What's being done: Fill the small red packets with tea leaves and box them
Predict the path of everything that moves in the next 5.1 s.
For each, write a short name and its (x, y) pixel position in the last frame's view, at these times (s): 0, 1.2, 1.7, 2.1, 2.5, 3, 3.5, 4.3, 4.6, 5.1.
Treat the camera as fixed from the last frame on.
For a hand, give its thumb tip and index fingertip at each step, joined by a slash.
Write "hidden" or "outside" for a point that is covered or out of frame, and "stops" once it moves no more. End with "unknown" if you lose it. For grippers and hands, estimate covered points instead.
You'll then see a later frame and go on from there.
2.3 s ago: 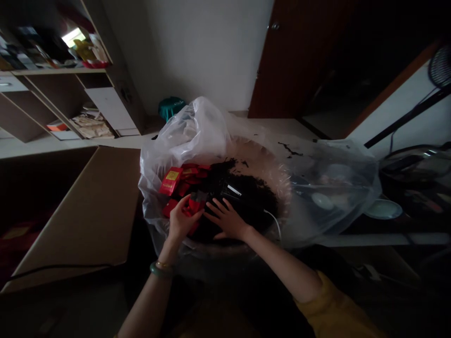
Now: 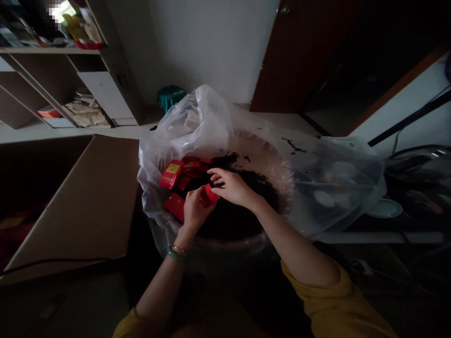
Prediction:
small red tea packet: (209, 195) (213, 191) (216, 192) (213, 199) (209, 199) (206, 202) (207, 204) (213, 212) (209, 210) (209, 209)
left hand: (212, 202)/(205, 187) (217, 202)/(205, 182) (217, 205)/(206, 183) (222, 207)/(217, 199) (217, 204)/(213, 198) (215, 208)/(212, 200) (216, 211)/(215, 199) (222, 205)/(219, 200) (219, 201)/(215, 198) (219, 201)/(215, 198)
right hand: (211, 189)/(205, 174) (219, 186)/(219, 186) (219, 182)/(221, 188) (216, 180)/(215, 192) (216, 186)/(213, 181) (210, 208)/(207, 203) (208, 210)/(208, 208) (215, 192)/(215, 193) (232, 190)/(237, 179) (234, 191)/(237, 178)

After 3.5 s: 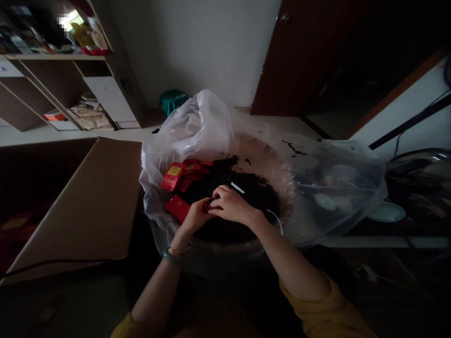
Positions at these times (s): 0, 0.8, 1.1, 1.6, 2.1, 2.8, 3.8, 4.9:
small red tea packet: (209, 206) (214, 214) (210, 212) (210, 210) (215, 218) (215, 218) (215, 218) (177, 172)
black handheld heat sealer with white cord: (244, 192) (243, 191) (242, 191) (243, 188) (224, 198) (223, 199) (223, 198) hidden
left hand: (217, 213)/(216, 201) (223, 207)/(220, 202) (220, 203)/(217, 200) (220, 203)/(216, 200) (227, 210)/(221, 211) (226, 210)/(221, 207) (222, 203)/(220, 203) (164, 176)/(163, 175)
right hand: (209, 211)/(209, 210) (216, 194)/(216, 195) (233, 192)/(238, 181) (235, 193)/(239, 181) (218, 203)/(214, 194) (221, 203)/(216, 194) (221, 202)/(217, 193) (221, 191)/(215, 189)

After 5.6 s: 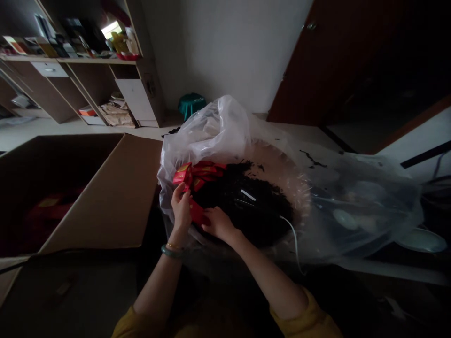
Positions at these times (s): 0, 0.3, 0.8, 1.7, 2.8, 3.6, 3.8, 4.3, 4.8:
small red tea packet: (198, 214) (199, 216) (208, 213) (209, 208) (233, 212) (231, 212) (214, 204) (213, 201) (214, 200)
right hand: (202, 225)/(201, 219) (207, 218)/(204, 220) (216, 199)/(213, 194) (211, 201)/(212, 208) (236, 206)/(230, 208) (243, 205)/(232, 208) (241, 207)/(237, 199) (224, 220)/(220, 199) (227, 207)/(227, 196)

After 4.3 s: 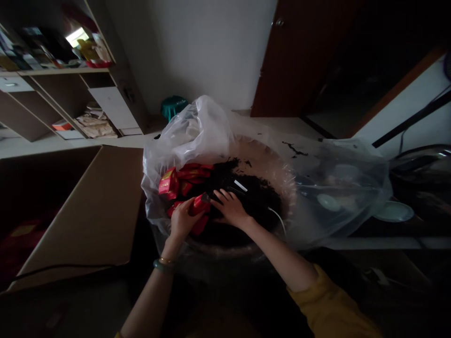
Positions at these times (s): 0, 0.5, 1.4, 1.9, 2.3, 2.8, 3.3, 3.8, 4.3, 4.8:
small red tea packet: (199, 205) (201, 203) (210, 198) (215, 197) (215, 195) (216, 195) (212, 194) (211, 196) (209, 196) (214, 195)
left hand: (201, 210)/(196, 198) (202, 210)/(197, 197) (211, 206)/(207, 193) (218, 204)/(212, 191) (217, 203)/(211, 191) (218, 203)/(211, 190) (216, 202)/(209, 189) (216, 201)/(208, 189) (217, 201)/(210, 186) (219, 205)/(209, 190)
right hand: (215, 221)/(208, 201) (217, 208)/(216, 197) (222, 185)/(223, 186) (221, 189)/(220, 186) (221, 182)/(219, 175) (221, 188)/(216, 180) (214, 197)/(211, 180) (217, 193)/(207, 178) (213, 197)/(214, 195) (219, 187)/(219, 191)

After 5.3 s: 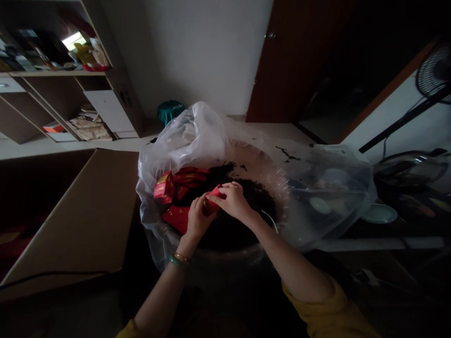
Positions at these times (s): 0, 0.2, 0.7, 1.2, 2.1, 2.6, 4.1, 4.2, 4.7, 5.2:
small red tea packet: (213, 198) (211, 200) (208, 199) (207, 202) (213, 205) (212, 216) (213, 218) (214, 219) (211, 218) (209, 218)
black handheld heat sealer with white cord: (243, 192) (243, 192) (243, 192) (243, 192) (243, 192) (243, 192) (243, 192) (243, 192) (241, 191) (232, 192)
left hand: (213, 210)/(208, 194) (215, 210)/(207, 193) (213, 208)/(202, 194) (211, 208)/(204, 192) (220, 208)/(211, 205) (211, 199)/(211, 201) (220, 208)/(220, 200) (221, 210)/(222, 207) (221, 212)/(219, 209) (219, 211)/(217, 209)
right hand: (206, 196)/(215, 200) (209, 190)/(212, 200) (214, 195)/(212, 190) (205, 205)/(212, 207) (213, 203)/(213, 196) (215, 199)/(216, 198) (217, 201)/(218, 205) (218, 199)/(218, 202) (235, 196)/(239, 187) (230, 198)/(227, 186)

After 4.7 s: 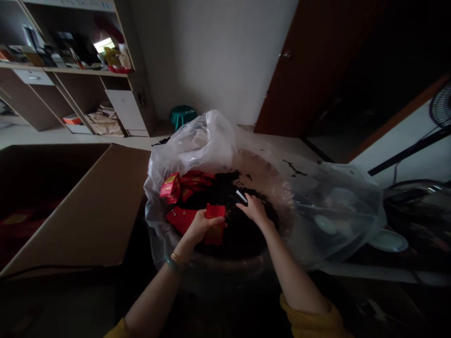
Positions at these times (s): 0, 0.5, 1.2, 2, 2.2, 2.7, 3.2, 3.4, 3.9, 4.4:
small red tea packet: (215, 223) (213, 223) (215, 230) (215, 230) (215, 230) (213, 229) (211, 222) (214, 221) (204, 204) (189, 195)
small red tea packet: (181, 220) (181, 220) (181, 220) (181, 220) (181, 220) (181, 220) (181, 220) (181, 220) (181, 220) (189, 230)
black handheld heat sealer with white cord: (245, 200) (237, 200) (223, 209) (225, 210) (225, 210) (225, 207) (247, 200) stops
left hand: (225, 218)/(223, 215) (224, 217)/(221, 215) (227, 220)/(224, 220) (220, 210)/(219, 209) (218, 209)/(217, 207) (223, 215)/(219, 205) (214, 205)/(213, 209) (215, 204)/(214, 211) (196, 190)/(195, 199) (198, 206)/(196, 195)
right hand: (238, 204)/(244, 195) (235, 205)/(233, 193) (224, 214)/(217, 206) (225, 214)/(219, 206) (224, 215)/(219, 206) (225, 214)/(221, 203) (244, 202)/(245, 197) (225, 205)/(225, 202) (226, 196)/(219, 199) (202, 219)/(198, 214)

